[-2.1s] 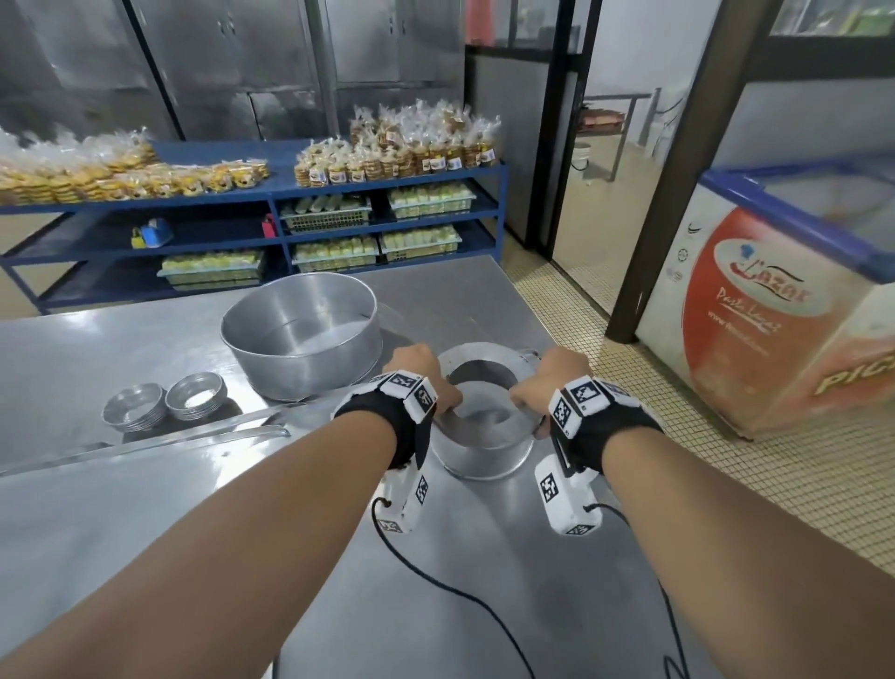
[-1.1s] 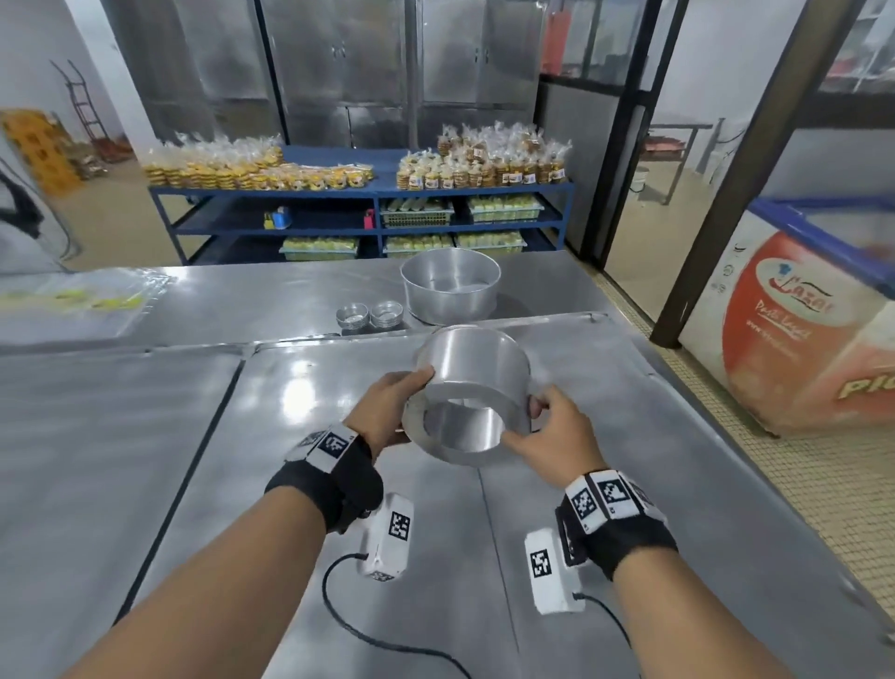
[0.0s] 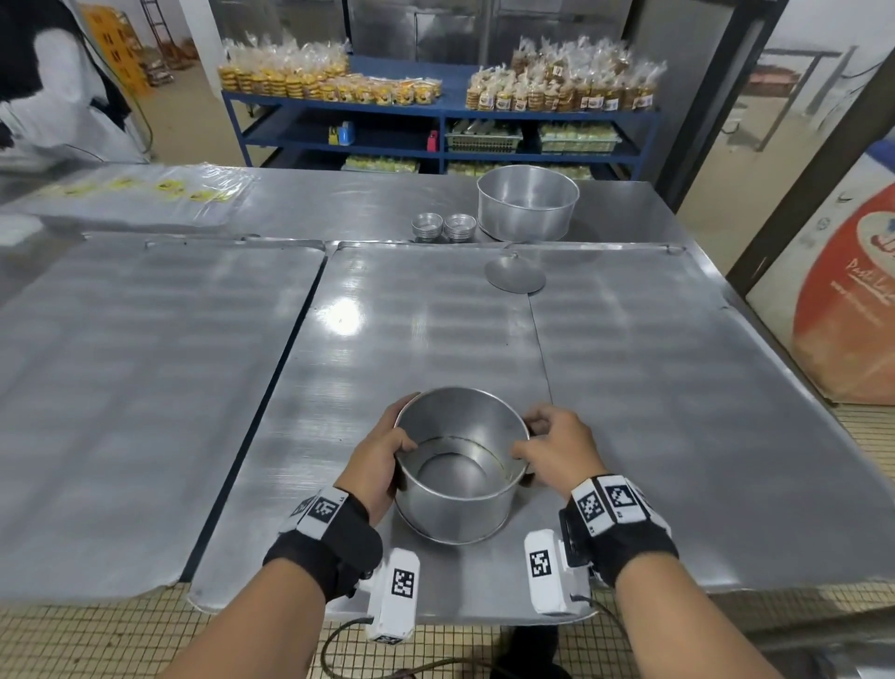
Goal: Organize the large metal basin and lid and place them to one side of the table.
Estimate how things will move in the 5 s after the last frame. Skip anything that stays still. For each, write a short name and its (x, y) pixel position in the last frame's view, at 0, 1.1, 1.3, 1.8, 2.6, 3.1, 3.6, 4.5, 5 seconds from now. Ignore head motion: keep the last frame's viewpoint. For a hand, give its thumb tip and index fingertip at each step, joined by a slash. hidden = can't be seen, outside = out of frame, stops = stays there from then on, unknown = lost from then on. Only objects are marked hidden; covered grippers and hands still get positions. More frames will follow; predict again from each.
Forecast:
small round metal cake pan: (459, 463) (443, 477) (443, 477) (443, 477) (443, 477) (443, 477) (443, 477) (443, 477) (458, 473)
flat round metal lid: (515, 273) (515, 273) (515, 273) (516, 272) (522, 233) (509, 246) (467, 373) (456, 473) (451, 482)
left hand: (410, 447)/(428, 397) (497, 277)/(485, 281) (507, 262)/(494, 261) (513, 271)/(486, 264) (509, 230)/(485, 215) (488, 248)/(472, 218) (449, 369)/(428, 346) (422, 443)/(455, 424) (386, 431)/(397, 440)
right hand: (513, 452)/(513, 431) (529, 326)/(548, 325) (543, 294)/(557, 293) (519, 276)/(542, 270) (536, 241)/(552, 211) (532, 257)/(548, 213) (503, 350)/(506, 328) (480, 453)/(472, 442) (509, 437)/(509, 422)

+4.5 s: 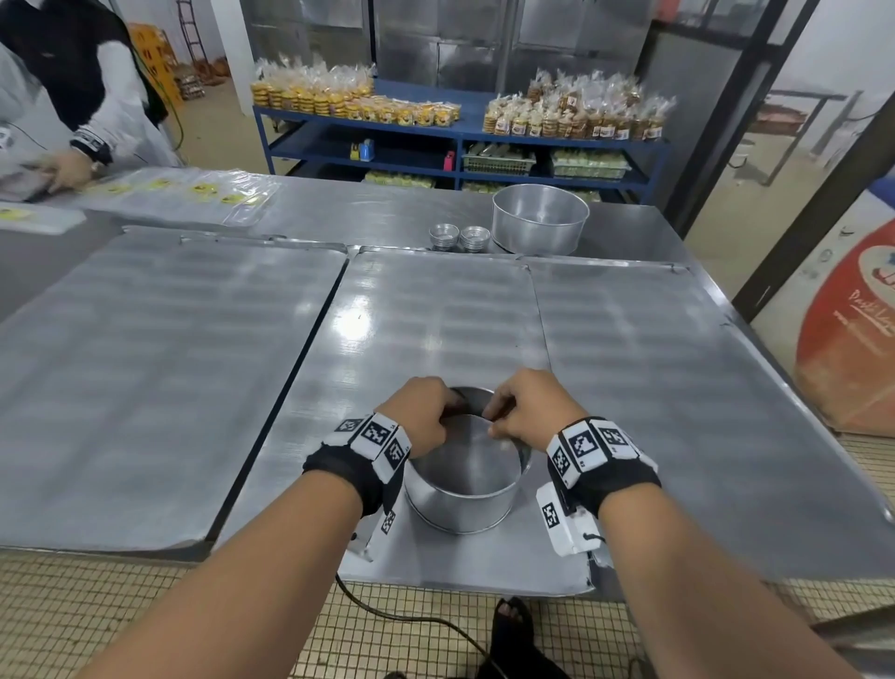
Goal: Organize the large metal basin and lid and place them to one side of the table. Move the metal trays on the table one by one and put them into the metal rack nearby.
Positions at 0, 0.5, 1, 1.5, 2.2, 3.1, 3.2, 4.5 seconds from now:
small round metal cake pan: (466, 469) (467, 457) (510, 354) (565, 314) (632, 235) (618, 226) stops
flat round metal lid: (468, 451) (463, 460) (514, 341) (569, 295) (636, 232) hidden hidden hidden
left hand: (439, 421)/(469, 407) (405, 410)/(414, 420) (468, 328)/(472, 319) (531, 336)/(537, 326) (607, 252)/(608, 250) (611, 217)/(596, 226) (608, 219)/(592, 227) (430, 403)/(417, 389)
right hand: (491, 433)/(484, 422) (518, 422)/(519, 408) (551, 374)/(554, 357) (601, 337)/(603, 316) (639, 260)/(647, 249) (635, 219)/(638, 235) (638, 217)/(638, 235) (517, 410)/(525, 410)

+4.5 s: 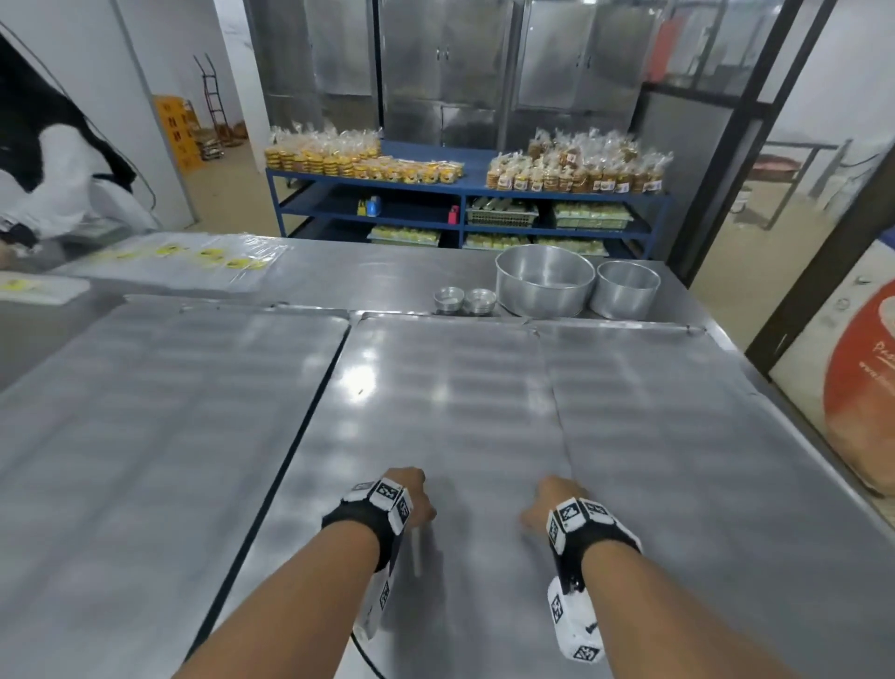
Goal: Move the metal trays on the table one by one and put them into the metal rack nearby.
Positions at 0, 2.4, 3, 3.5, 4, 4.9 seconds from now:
large flat metal tray: (434, 455) (579, 492) (632, 486) (624, 478) (616, 481) (579, 519)
left hand: (431, 504)/(418, 484) (532, 639)/(456, 620) (617, 606)/(544, 583) (638, 597)/(570, 586) (623, 579)/(554, 580) (498, 625)/(450, 624)
right hand: (530, 512)/(539, 510) outside outside outside (893, 618)/outside outside

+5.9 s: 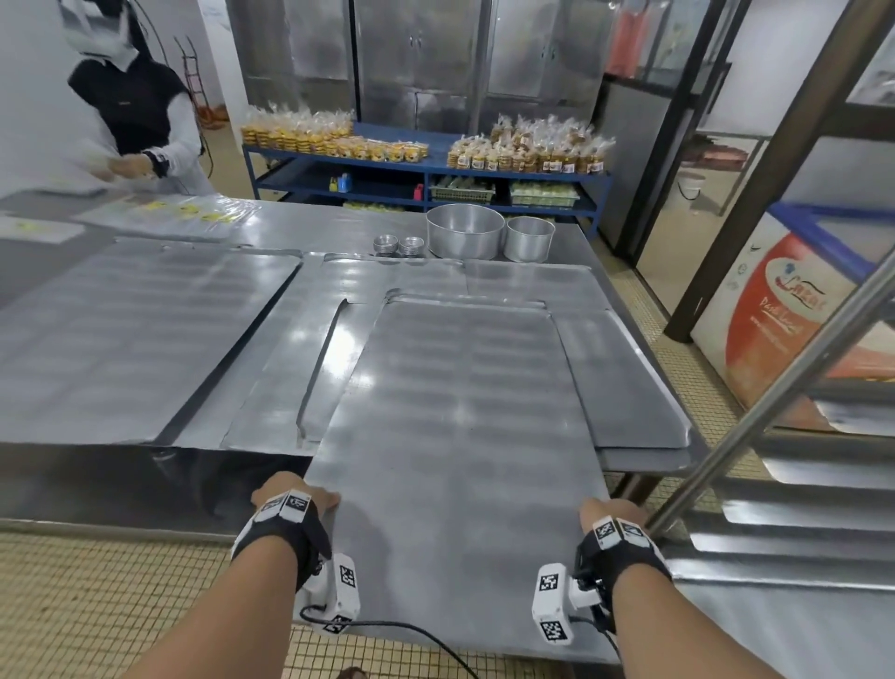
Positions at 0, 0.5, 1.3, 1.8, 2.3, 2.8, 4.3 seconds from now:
large flat metal tray: (461, 441) (462, 426) (461, 435) (462, 462) (454, 463) (414, 432) outside
left hand: (340, 492)/(310, 507) (336, 488)/(321, 502) (348, 484)/(327, 492) (362, 494)/(329, 513) (351, 473)/(323, 493) (323, 410)/(302, 416) (201, 528)/(210, 508)
right hand: (581, 515)/(598, 529) (576, 497)/(588, 505) (591, 496)/(590, 509) (563, 514)/(582, 530) (557, 511)/(591, 526) (496, 490)/(543, 529) outside

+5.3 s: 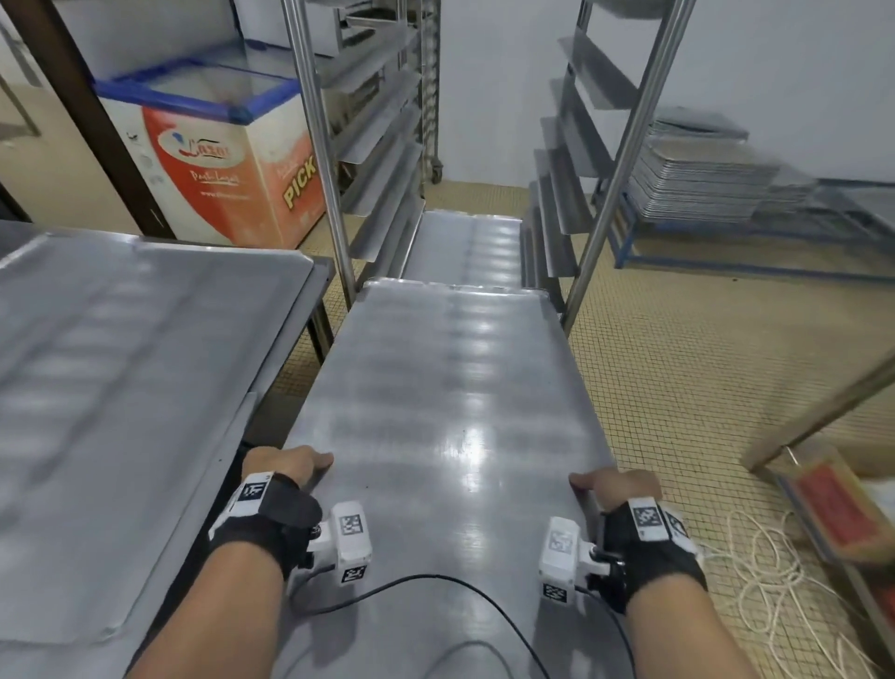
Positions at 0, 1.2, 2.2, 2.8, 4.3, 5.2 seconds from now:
large flat metal tray: (454, 448) (463, 329) (466, 291) (460, 280) (466, 235) (455, 239)
left hand: (333, 458)/(293, 468) (378, 334)/(359, 344) (389, 289)/(361, 305) (431, 353)/(401, 333) (404, 316)/(423, 279) (414, 327)/(414, 300)
right hand: (575, 484)/(600, 494) (529, 345)/(548, 355) (529, 303)/(541, 321) (491, 351)/(518, 343) (517, 315)/(508, 282) (496, 324)/(500, 292)

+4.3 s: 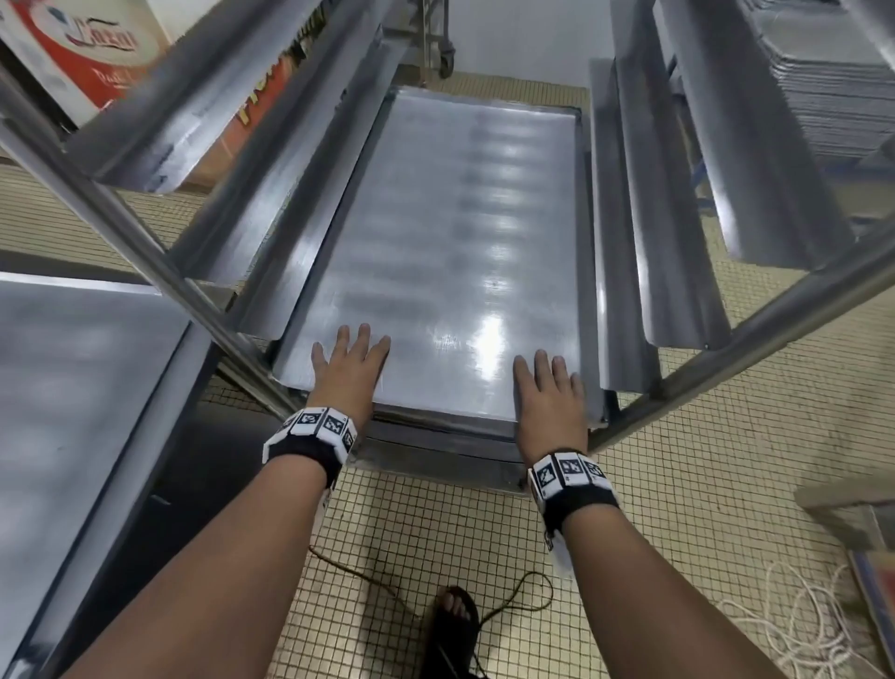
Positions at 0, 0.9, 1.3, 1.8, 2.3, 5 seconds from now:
large flat metal tray: (461, 238) (443, 241) stops
large flat metal tray: (63, 420) (63, 420) (63, 420) outside (7, 497) outside
left hand: (347, 401)/(381, 334) (352, 455)/(356, 395) (128, 604)/(140, 557) outside outside outside
right hand: (533, 414)/(522, 353) (495, 449)/(506, 385) (321, 535)/(335, 521) outside/(25, 630) outside outside

